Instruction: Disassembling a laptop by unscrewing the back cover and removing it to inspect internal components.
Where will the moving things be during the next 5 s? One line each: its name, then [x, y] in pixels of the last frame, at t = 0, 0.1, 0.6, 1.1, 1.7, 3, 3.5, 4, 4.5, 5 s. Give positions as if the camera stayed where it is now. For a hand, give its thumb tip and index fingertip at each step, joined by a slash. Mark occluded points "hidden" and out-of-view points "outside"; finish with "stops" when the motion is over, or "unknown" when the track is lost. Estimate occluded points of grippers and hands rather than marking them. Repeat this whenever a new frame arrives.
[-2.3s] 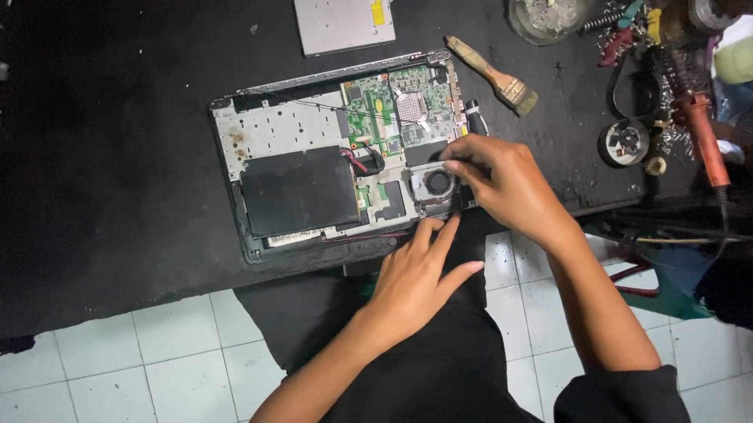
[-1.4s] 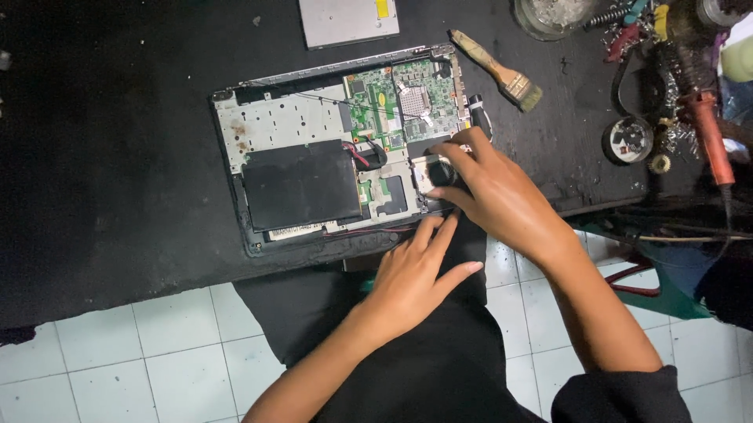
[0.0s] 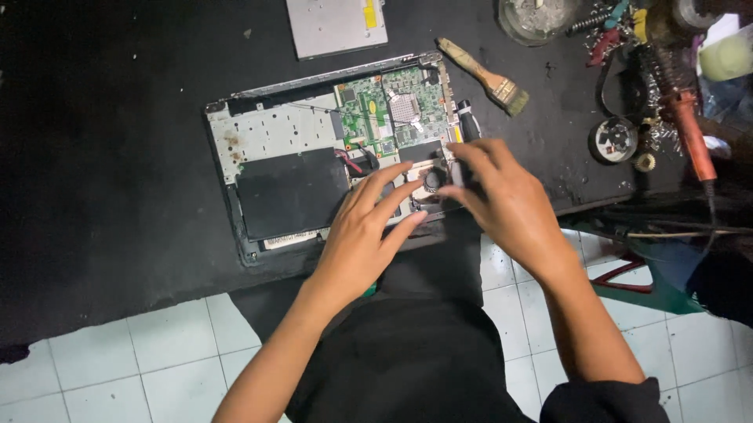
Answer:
left hand: [421, 215]/[422, 183] [428, 205]/[430, 171] [437, 210]/[438, 171] [436, 209]/[437, 170] [404, 193]/[441, 174] [433, 182]/[443, 154] [433, 182]/[442, 154] [434, 183]/[441, 154] [428, 176]/[436, 153] [428, 177]/[435, 156]
right hand: [445, 196]/[449, 149] [465, 169]/[472, 145] [445, 159]/[450, 152] [446, 158]/[450, 153] [450, 157]/[454, 154] [460, 156]/[456, 146] [457, 157]/[457, 145] [462, 156]/[460, 142] [467, 149]/[460, 138] [500, 158]/[496, 152]

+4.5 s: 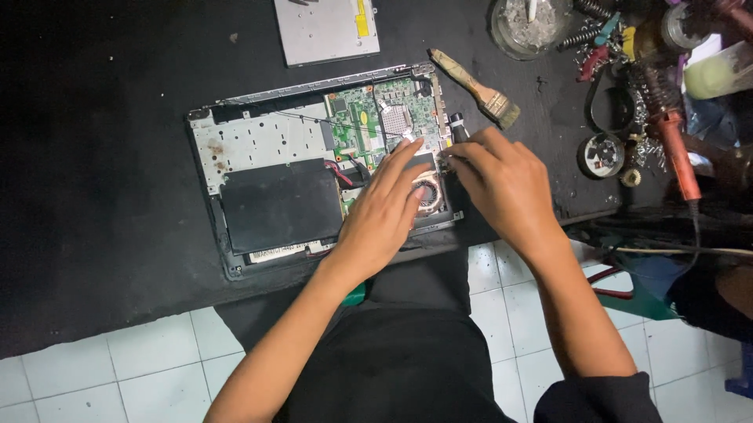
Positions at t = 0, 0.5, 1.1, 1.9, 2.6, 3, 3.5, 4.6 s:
black and white screwdriver: [460, 132] [460, 132] [460, 132] [484, 133] [540, 142] [712, 304] hidden hidden
left hand: [420, 191]/[428, 167] [420, 192]/[427, 170] [423, 193]/[428, 170] [308, 39]/[303, 27] [333, 31]/[327, 42] [409, 245]/[423, 246] [397, 262]/[417, 267] [407, 251]/[420, 255]
right hand: [459, 163]/[453, 152] [492, 173]/[488, 167] [486, 169]/[482, 162] [467, 164]/[470, 143] [483, 170]/[520, 116] [536, 259]/[646, 227] [495, 297]/[604, 315] [470, 293]/[577, 322]

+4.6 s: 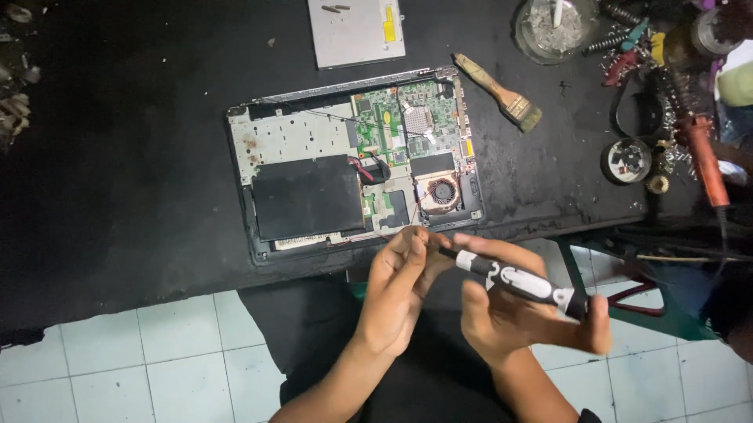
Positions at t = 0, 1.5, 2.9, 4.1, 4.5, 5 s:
black and white screwdriver: [513, 278] [491, 204] stops
left hand: [419, 241]/[432, 246] [428, 188]/[427, 172] [430, 190]/[429, 172] [435, 185]/[435, 160] [411, 150]/[411, 141] [333, 25]/[327, 20]
right hand: [475, 277]/[573, 300] [473, 213]/[520, 194] [469, 213]/[519, 204] [473, 208]/[520, 191] [474, 213]/[515, 181] [476, 217]/[523, 197]

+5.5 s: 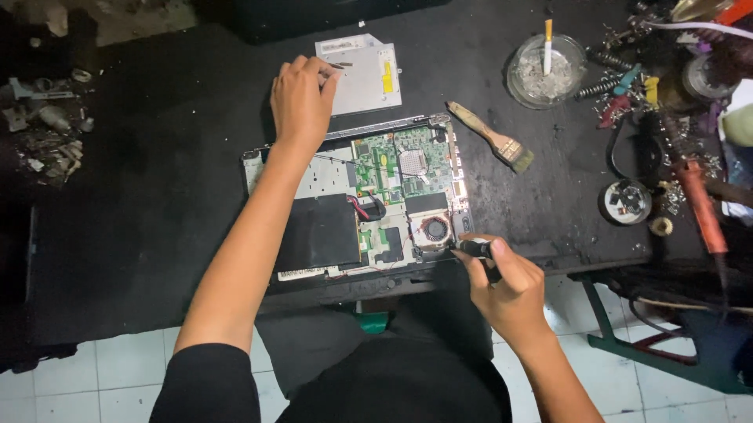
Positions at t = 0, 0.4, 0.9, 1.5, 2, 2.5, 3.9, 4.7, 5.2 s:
black and white screwdriver: [475, 248] [550, 286] [480, 340] [500, 333] [463, 252] [436, 250] [422, 254] stops
left hand: [337, 75]/[330, 74] [384, 235]/[406, 235] [388, 295]/[396, 303] [400, 292]/[410, 290] [390, 224]/[399, 207] [402, 233]/[412, 218] stops
right hand: [468, 255]/[496, 246] [519, 269]/[617, 284] [441, 323]/[547, 359] [441, 320]/[587, 355] [441, 253]/[494, 239] [424, 250]/[457, 235] [418, 257]/[435, 245] [413, 258]/[433, 239] [420, 257]/[437, 243]

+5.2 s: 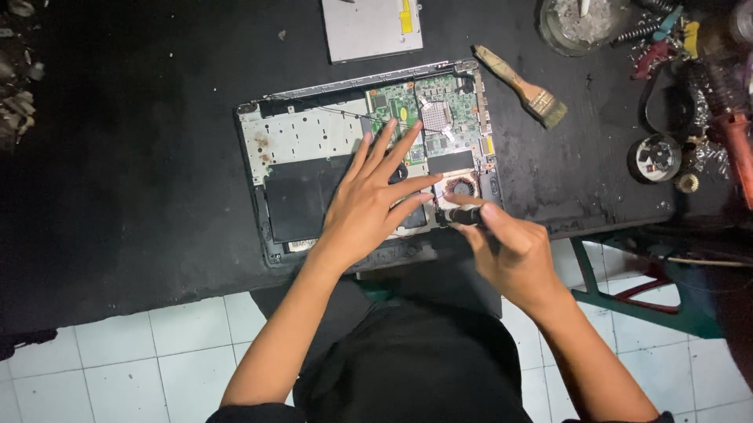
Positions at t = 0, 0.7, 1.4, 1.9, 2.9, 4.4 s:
black and white screwdriver: [465, 216] [521, 220] [477, 283] [471, 279] stops
left hand: [434, 196]/[442, 180] [435, 198]/[444, 178] [371, 153]/[381, 144] [359, 200]/[348, 150] [359, 197]/[349, 151] [333, 91]/[341, 87]
right hand: [452, 221]/[482, 205] [479, 226]/[566, 201] [473, 285]/[492, 256] [467, 282]/[486, 257] stops

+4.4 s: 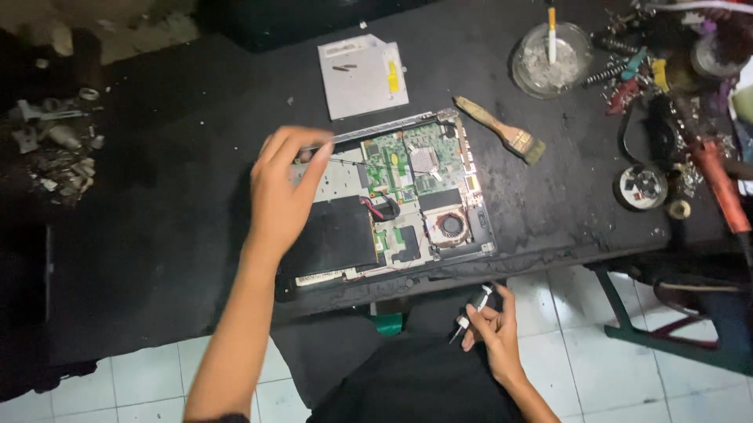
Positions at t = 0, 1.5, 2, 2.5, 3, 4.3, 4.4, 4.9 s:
black and white screwdriver: [474, 308] [507, 337] [485, 329] [467, 328] [432, 171] [413, 189] [416, 191] [418, 193]
left hand: [325, 147]/[333, 144] [400, 291]/[405, 300] [394, 297]/[402, 298] [393, 287]/[405, 283] [349, 237]/[343, 204] [351, 238]/[353, 210] stops
right hand: [470, 310]/[490, 285] [467, 325]/[569, 344] [455, 323]/[550, 336] [431, 315]/[510, 355] [417, 187]/[454, 143] [401, 200]/[419, 170] [419, 207]/[433, 182] [411, 208]/[435, 181]

